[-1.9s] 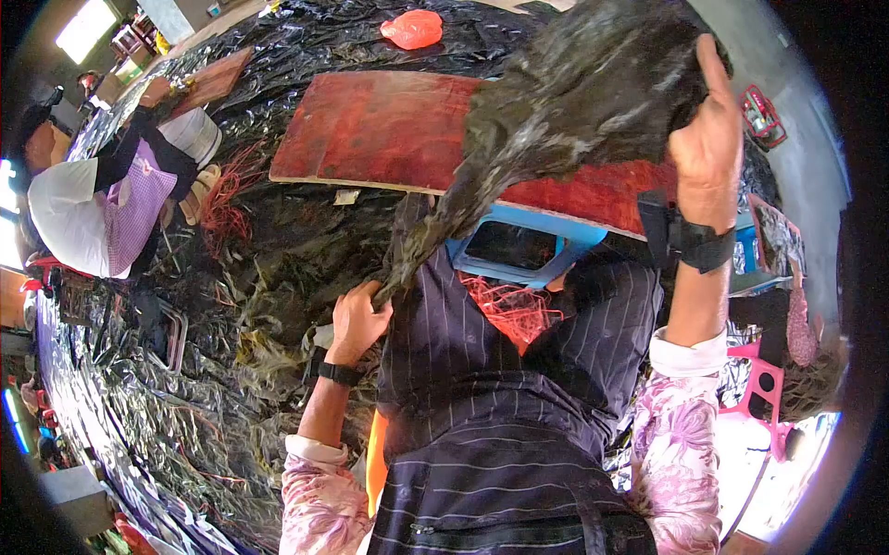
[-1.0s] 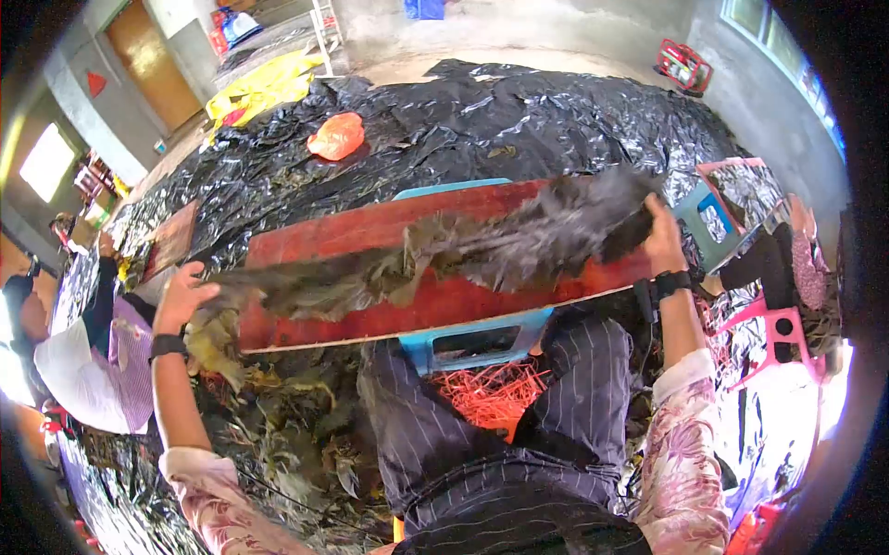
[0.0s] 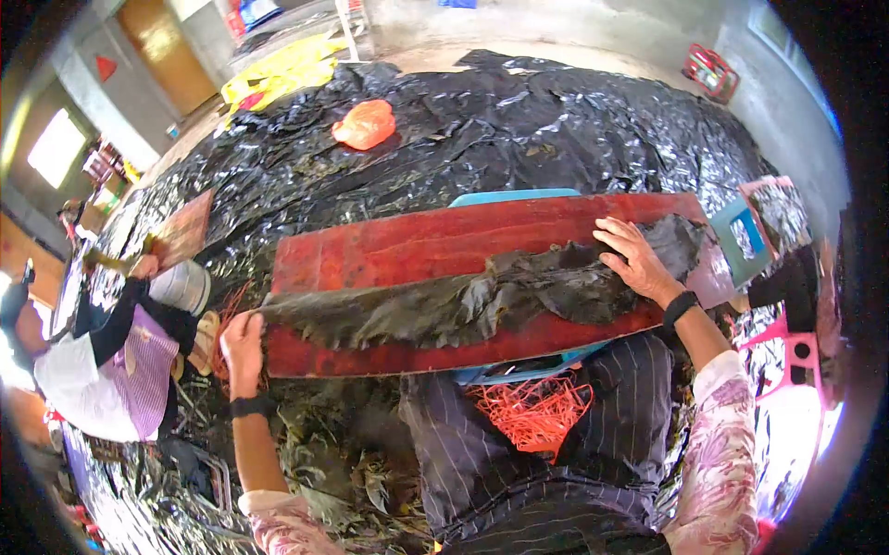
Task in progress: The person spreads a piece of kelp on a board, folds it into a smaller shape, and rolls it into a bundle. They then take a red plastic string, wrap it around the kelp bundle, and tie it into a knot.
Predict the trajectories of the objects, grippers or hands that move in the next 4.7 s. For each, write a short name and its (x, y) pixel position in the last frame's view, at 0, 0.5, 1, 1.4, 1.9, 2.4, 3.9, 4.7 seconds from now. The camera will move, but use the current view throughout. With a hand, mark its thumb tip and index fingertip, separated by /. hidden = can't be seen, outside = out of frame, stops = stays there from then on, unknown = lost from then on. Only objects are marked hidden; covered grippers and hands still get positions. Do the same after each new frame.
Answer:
long dark green kelp sheet: (465, 302) (500, 290) (515, 281) (513, 272) (496, 270) (467, 280) (502, 270) (508, 270)
left hand: (256, 317)/(256, 314) (408, 339)/(402, 316) (378, 244)/(372, 234) (462, 312)/(464, 274) (351, 306)/(332, 270) (268, 304)/(268, 295) (491, 335)/(480, 285) (488, 333)/(494, 317)
right hand: (604, 260)/(598, 234) (594, 254)/(588, 227) (595, 256)/(589, 228) (523, 320)/(497, 282) (544, 317)/(528, 257) (543, 312)/(529, 258) (544, 309)/(530, 258) (489, 228)/(494, 229)

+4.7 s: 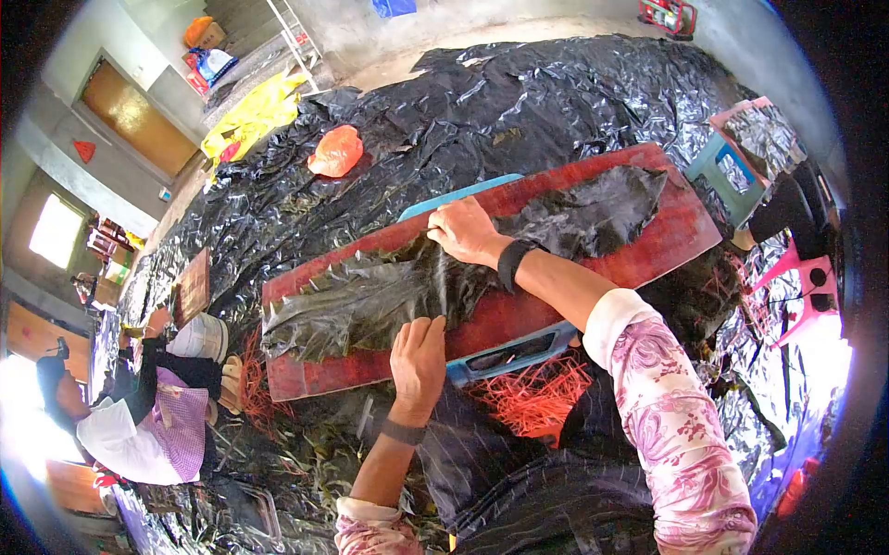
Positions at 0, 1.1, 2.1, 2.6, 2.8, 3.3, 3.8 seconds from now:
long dark green kelp sheet: (451, 271) (436, 275) (476, 265) (468, 269) (461, 267) (462, 264) (466, 260)
left hand: (439, 334)/(440, 318) (439, 336)/(440, 323) (493, 315)/(488, 281) stops
right hand: (429, 235)/(437, 234) (413, 246)/(408, 221) (496, 289)/(479, 263) (486, 234)/(480, 226) (463, 255)/(460, 244) (461, 253)/(459, 245) (488, 212)/(484, 198)

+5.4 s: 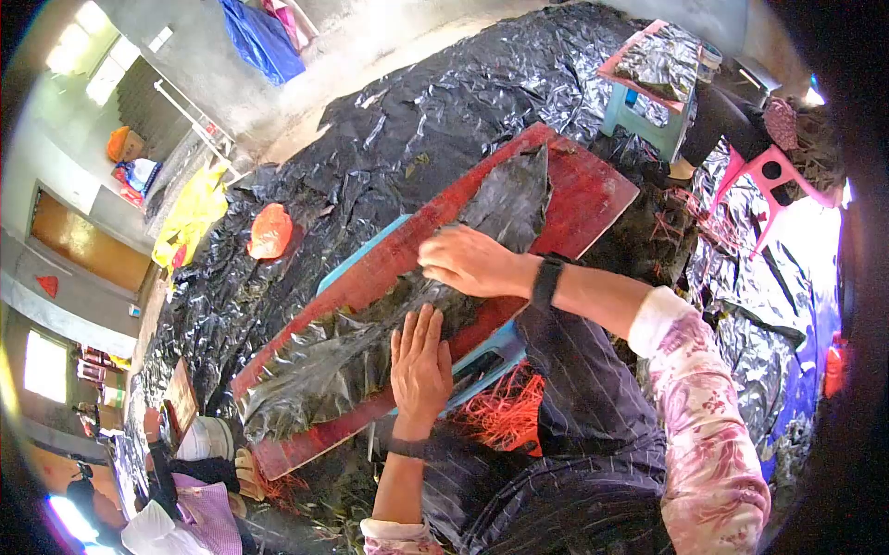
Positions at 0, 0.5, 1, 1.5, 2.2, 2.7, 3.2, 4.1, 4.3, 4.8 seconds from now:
long dark green kelp sheet: (414, 296) (405, 306) (416, 296) (431, 291) (464, 269) (452, 265) (457, 265) (454, 270) (439, 287) (423, 311)
left hand: (443, 343)/(437, 312) (441, 342)/(436, 310) (443, 342)/(437, 312) (444, 342)/(440, 314) (487, 318)/(483, 285) (486, 316)/(480, 283) (488, 316)/(480, 284) (452, 263)/(438, 221) (478, 246)/(456, 206) (443, 248)/(447, 240)
right hand: (431, 280)/(428, 268) (412, 282)/(409, 264) (431, 247)/(428, 237) (515, 229)/(498, 201) (579, 202)/(591, 207) (545, 176)/(549, 182) (549, 144)/(554, 149) (540, 160)/(532, 145) (510, 213)/(496, 203) (500, 228)/(491, 223)

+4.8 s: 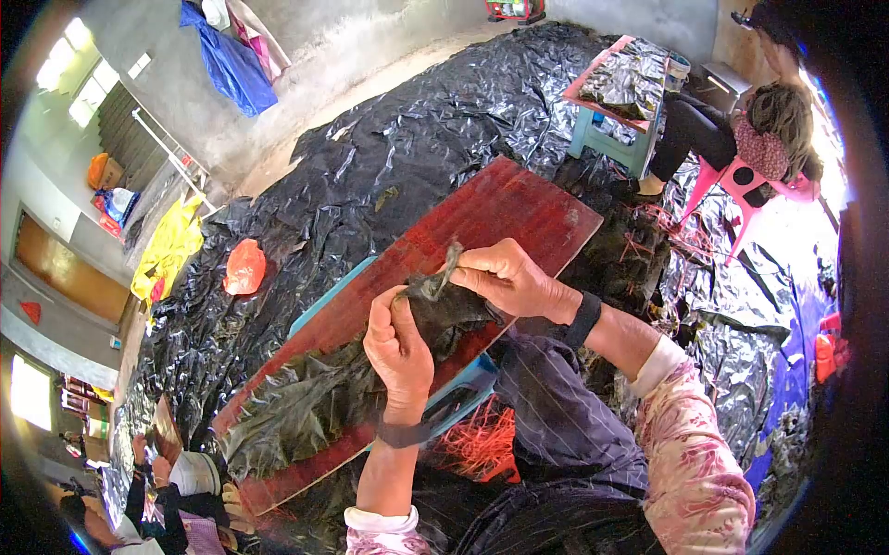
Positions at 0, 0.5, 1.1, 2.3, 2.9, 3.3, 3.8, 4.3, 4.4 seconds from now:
long dark green kelp sheet: (382, 361) (413, 315) (379, 347) (313, 399) (310, 398) (299, 404) (313, 396) (360, 371) (319, 393)
left hand: (399, 299)/(403, 291) (440, 351)/(433, 320) (451, 351)/(439, 319) (230, 469)/(227, 462) (234, 470)/(231, 462) (202, 459)/(199, 452) (246, 478)/(241, 472) (247, 468)/(250, 462) (230, 475)/(230, 469)
right hand: (452, 278)/(445, 272) (535, 197)/(538, 200) (502, 248)/(491, 225) (354, 450)/(323, 434) stops

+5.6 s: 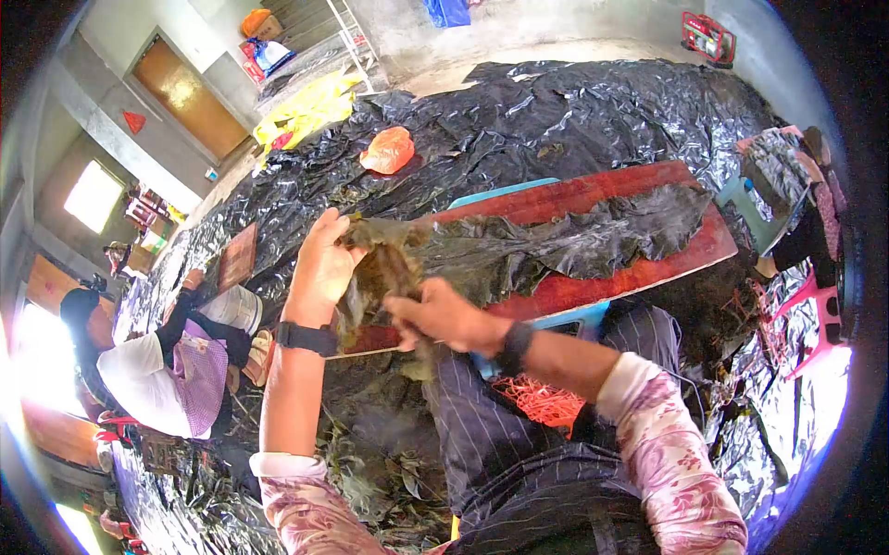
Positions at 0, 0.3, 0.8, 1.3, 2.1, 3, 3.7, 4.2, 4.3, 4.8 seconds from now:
long dark green kelp sheet: (493, 257) (486, 262) (486, 262) (475, 249) (490, 250) (469, 255) (521, 251) (548, 247) stops
left hand: (341, 221)/(343, 207) (319, 253)/(327, 244) (376, 310)/(377, 286) (323, 266)/(329, 261) (362, 313)/(349, 293) (343, 301)/(336, 281) (404, 293)/(391, 263) (433, 285)/(423, 256) (434, 287)/(426, 260) unknown
right hand: (387, 301)/(394, 317) (516, 212)/(523, 208) (532, 193)/(539, 193) (509, 195)/(517, 194) (352, 271)/(359, 259) (380, 270)/(369, 239) (522, 294)/(517, 250) (571, 277)/(569, 238) (583, 277)/(580, 240) (583, 272)/(579, 237)

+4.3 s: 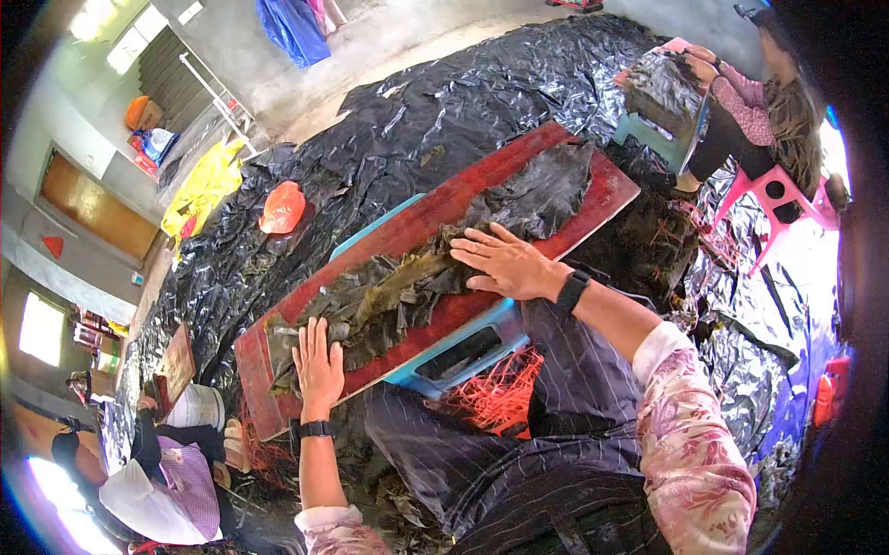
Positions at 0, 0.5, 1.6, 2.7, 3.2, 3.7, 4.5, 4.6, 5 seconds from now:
long dark green kelp sheet: (428, 269) (429, 268) (448, 262) (420, 279) (360, 314) (357, 319) (378, 304) (377, 305) (369, 314)
right hand: (470, 286)/(456, 250) (468, 282)/(454, 248) (564, 183)/(572, 167) (561, 129)/(568, 116) (360, 269)/(346, 249) (372, 326)/(352, 316) (464, 253)/(481, 250) (467, 255)/(482, 249) (470, 255)/(467, 251)

